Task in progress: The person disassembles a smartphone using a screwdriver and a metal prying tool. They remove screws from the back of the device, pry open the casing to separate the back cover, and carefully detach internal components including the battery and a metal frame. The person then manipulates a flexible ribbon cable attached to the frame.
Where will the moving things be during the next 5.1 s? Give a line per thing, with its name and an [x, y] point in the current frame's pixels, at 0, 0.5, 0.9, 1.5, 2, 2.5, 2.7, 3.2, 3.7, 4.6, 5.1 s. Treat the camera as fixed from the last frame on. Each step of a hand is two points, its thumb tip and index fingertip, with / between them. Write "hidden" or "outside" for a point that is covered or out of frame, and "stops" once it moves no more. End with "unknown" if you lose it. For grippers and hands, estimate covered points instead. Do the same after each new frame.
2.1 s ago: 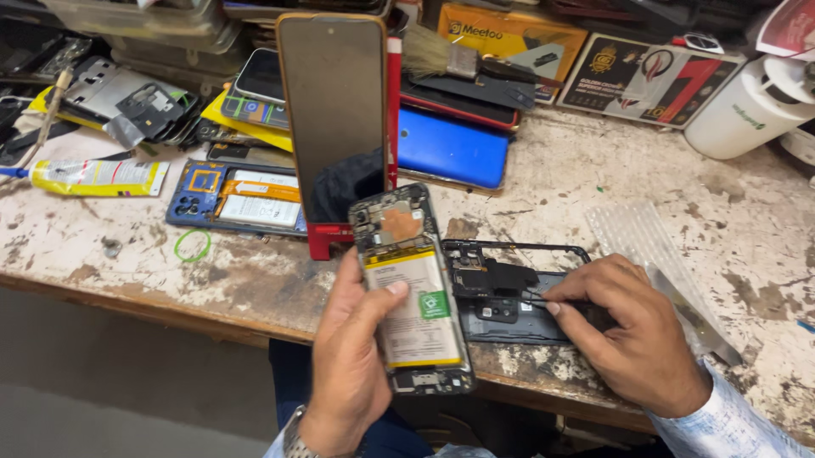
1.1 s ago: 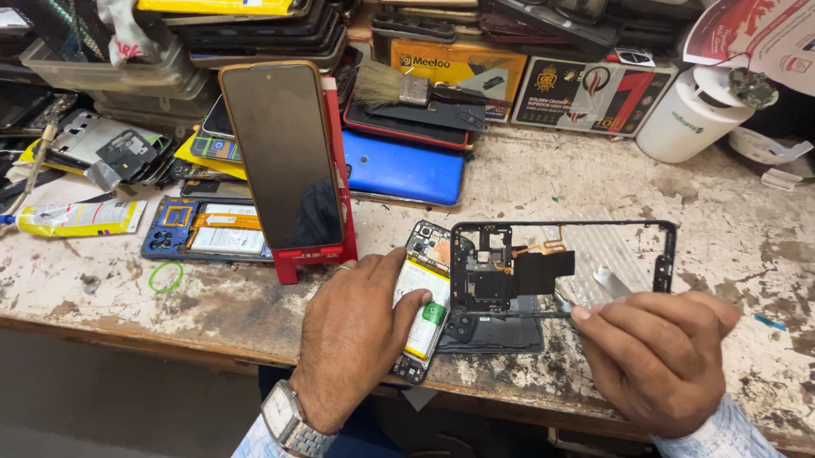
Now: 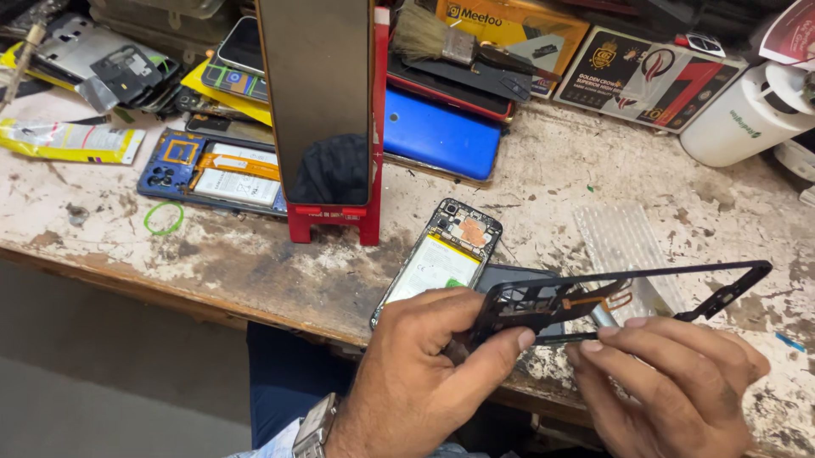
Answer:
black phone frame with ribbon cable: [605, 305] [608, 305] [607, 304] [603, 303] [617, 302] [607, 288] [611, 285] [617, 283] [627, 274] [617, 267] [606, 264]
left hand: [524, 344]/[515, 338] [527, 338]/[503, 340] [527, 340]/[479, 352] [533, 339]/[504, 345] [532, 339]/[535, 331] [541, 350]/[549, 324] [551, 343]/[552, 324] [560, 345]/[567, 310] [551, 329]/[553, 305] [554, 323]/[558, 296] [550, 320]/[552, 303]
right hand: [572, 363]/[591, 354] [568, 357]/[572, 342] [567, 354]/[583, 342] [567, 353]/[572, 334] [576, 351]/[608, 340] [580, 351]/[595, 336] [592, 346]/[623, 316] [608, 341]/[624, 318] [621, 346]/[694, 339] [606, 328]/[606, 306] [606, 328]/[633, 283]

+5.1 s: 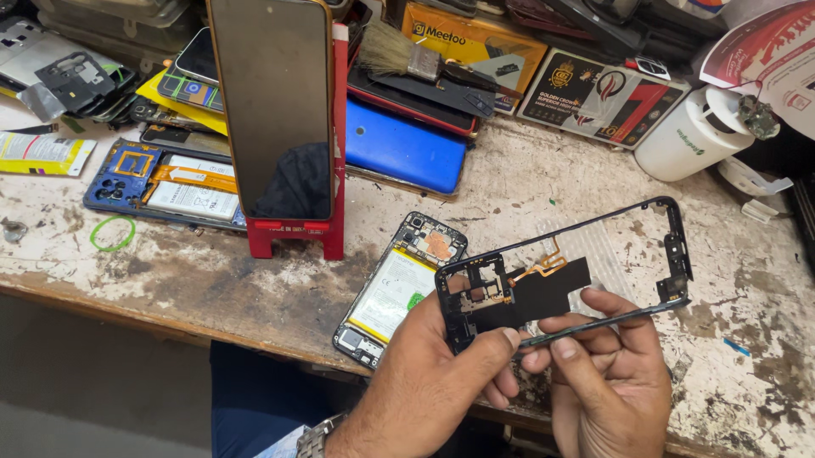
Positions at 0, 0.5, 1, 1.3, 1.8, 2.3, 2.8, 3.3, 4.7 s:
black phone frame with ribbon cable: [564, 279] [561, 280] [554, 281] [560, 284] [570, 304] [566, 301] [571, 313] [579, 321] [571, 318]
left hand: [509, 335]/[512, 319] [507, 334]/[513, 320] [507, 338]/[510, 309] [507, 341]/[503, 315] [508, 351]/[491, 342] [504, 350]/[493, 334] [508, 365]/[501, 337] [510, 367]/[506, 337] [500, 351]/[480, 344]
right hand: [567, 341]/[591, 296] [563, 340]/[600, 295] [557, 343]/[590, 301] [565, 345]/[599, 327] [550, 340]/[566, 321] [547, 352]/[552, 328] [547, 352]/[558, 333] [545, 357]/[552, 330] [551, 366]/[553, 341]

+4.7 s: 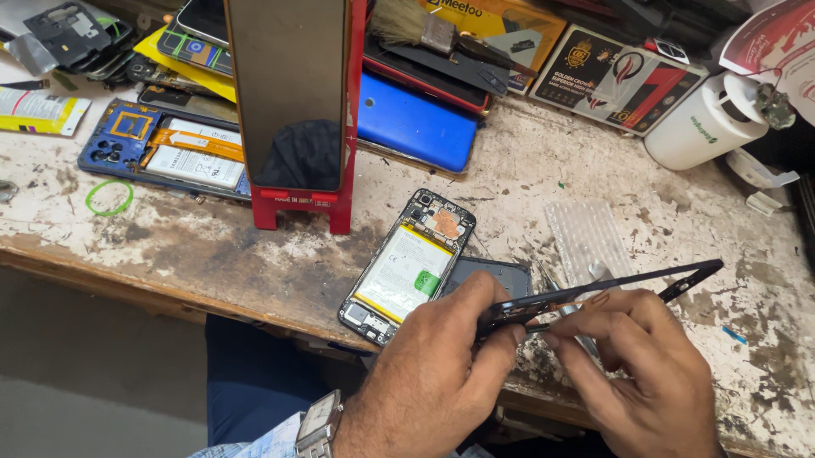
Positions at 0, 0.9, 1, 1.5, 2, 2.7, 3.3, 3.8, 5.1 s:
black phone frame with ribbon cable: [588, 303] [588, 300] [587, 300] [579, 282] [586, 283] [495, 395] [512, 351] [511, 346] [494, 344]
left hand: [517, 334]/[495, 326] [514, 333]/[497, 319] [515, 330]/[496, 318] [507, 323]/[495, 310] [534, 358]/[528, 330] [536, 339]/[530, 335] [486, 277]/[478, 284] stops
right hand: [562, 350]/[565, 326] [567, 343]/[572, 320] [566, 346]/[571, 322] [578, 338]/[593, 321] [585, 326]/[587, 309] [552, 394]/[548, 389] [568, 344]/[572, 331] [548, 344]/[544, 316] [557, 388]/[525, 324]

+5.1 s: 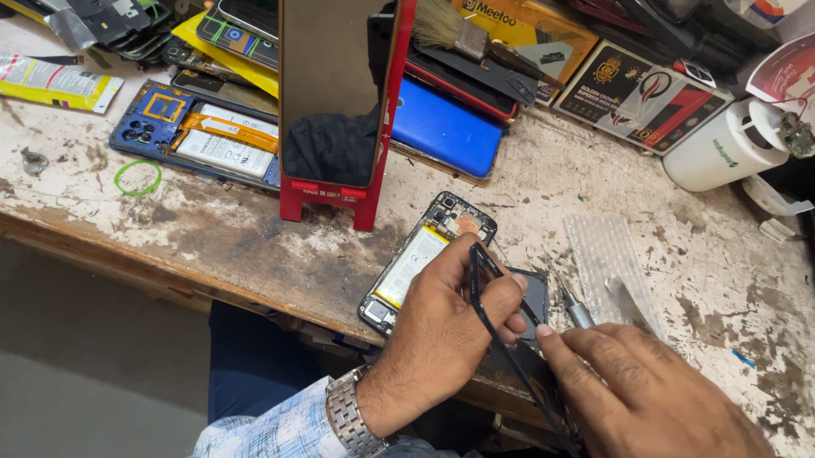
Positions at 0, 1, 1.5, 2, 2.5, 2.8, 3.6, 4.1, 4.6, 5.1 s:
black phone frame with ribbon cable: [522, 352] [545, 352] [546, 358] [545, 360] [545, 359] [544, 361] [544, 369] stops
left hand: [519, 282]/[510, 286] [530, 287]/[516, 298] [534, 290]/[513, 298] [536, 293]/[518, 302] [540, 296]/[519, 304] [543, 299]/[520, 308] [540, 306]/[521, 312] [541, 301]/[520, 305] stops
right hand: [579, 400]/[551, 334] [553, 347]/[553, 318] [554, 346]/[552, 316] [553, 344]/[564, 297] [550, 348]/[565, 312] [556, 349]/[556, 308] [551, 351]/[545, 312] [557, 371]/[562, 335] stops

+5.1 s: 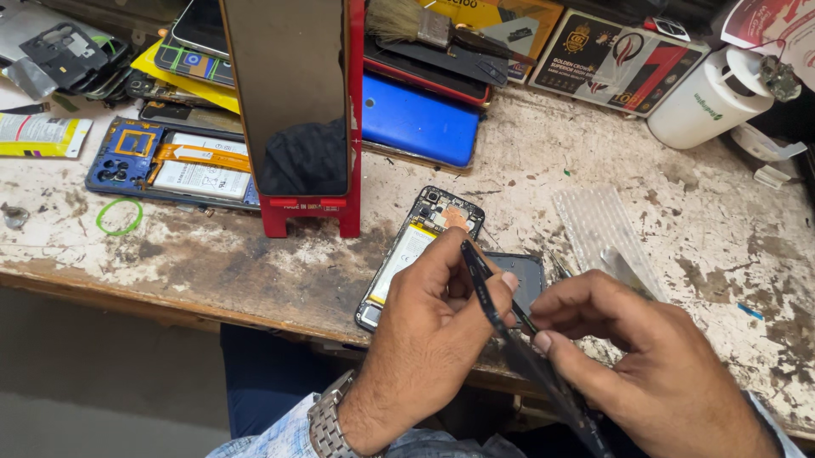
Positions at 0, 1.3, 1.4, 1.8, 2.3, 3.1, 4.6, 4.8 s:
black phone frame with ribbon cable: [527, 349] [520, 349] [523, 350] [523, 352] [514, 365] [517, 344] [499, 322] [496, 321]
left hand: [511, 281]/[495, 283] [502, 279]/[495, 276] [507, 278]/[499, 265] [503, 278]/[496, 272] [498, 290]/[498, 293] [521, 298]/[508, 287] [493, 272]/[488, 270] [494, 276]/[484, 271]
right hand: [547, 350]/[546, 311] [548, 341]/[551, 301] [544, 338]/[542, 300] [551, 332]/[546, 303] [567, 331]/[577, 299] [551, 296]/[554, 258] [526, 274]/[522, 258] [521, 272]/[520, 257]

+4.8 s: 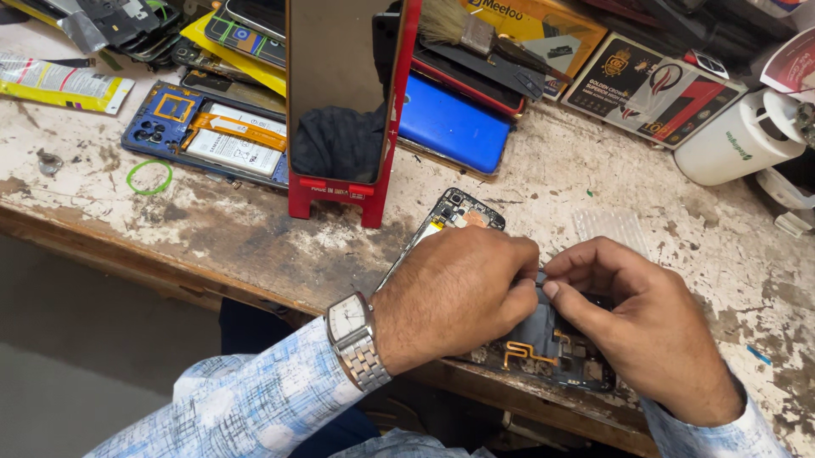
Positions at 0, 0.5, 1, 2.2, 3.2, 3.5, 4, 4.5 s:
black phone frame with ribbon cable: [520, 336] [518, 334] [536, 311] [508, 313] stops
left hand: [526, 290]/[514, 283] [533, 290]/[525, 278] [575, 369]/[502, 204] [521, 335]/[478, 223] [512, 335]/[476, 227] [516, 339]/[477, 228] [517, 346]/[477, 231] [519, 345]/[478, 231]
right hand: [548, 290]/[548, 275] [551, 288]/[544, 272] [565, 293]/[565, 285] [535, 311]/[545, 280] [531, 316]/[538, 285] [535, 317]/[540, 284] [532, 317]/[540, 288] [524, 313]/[535, 294]

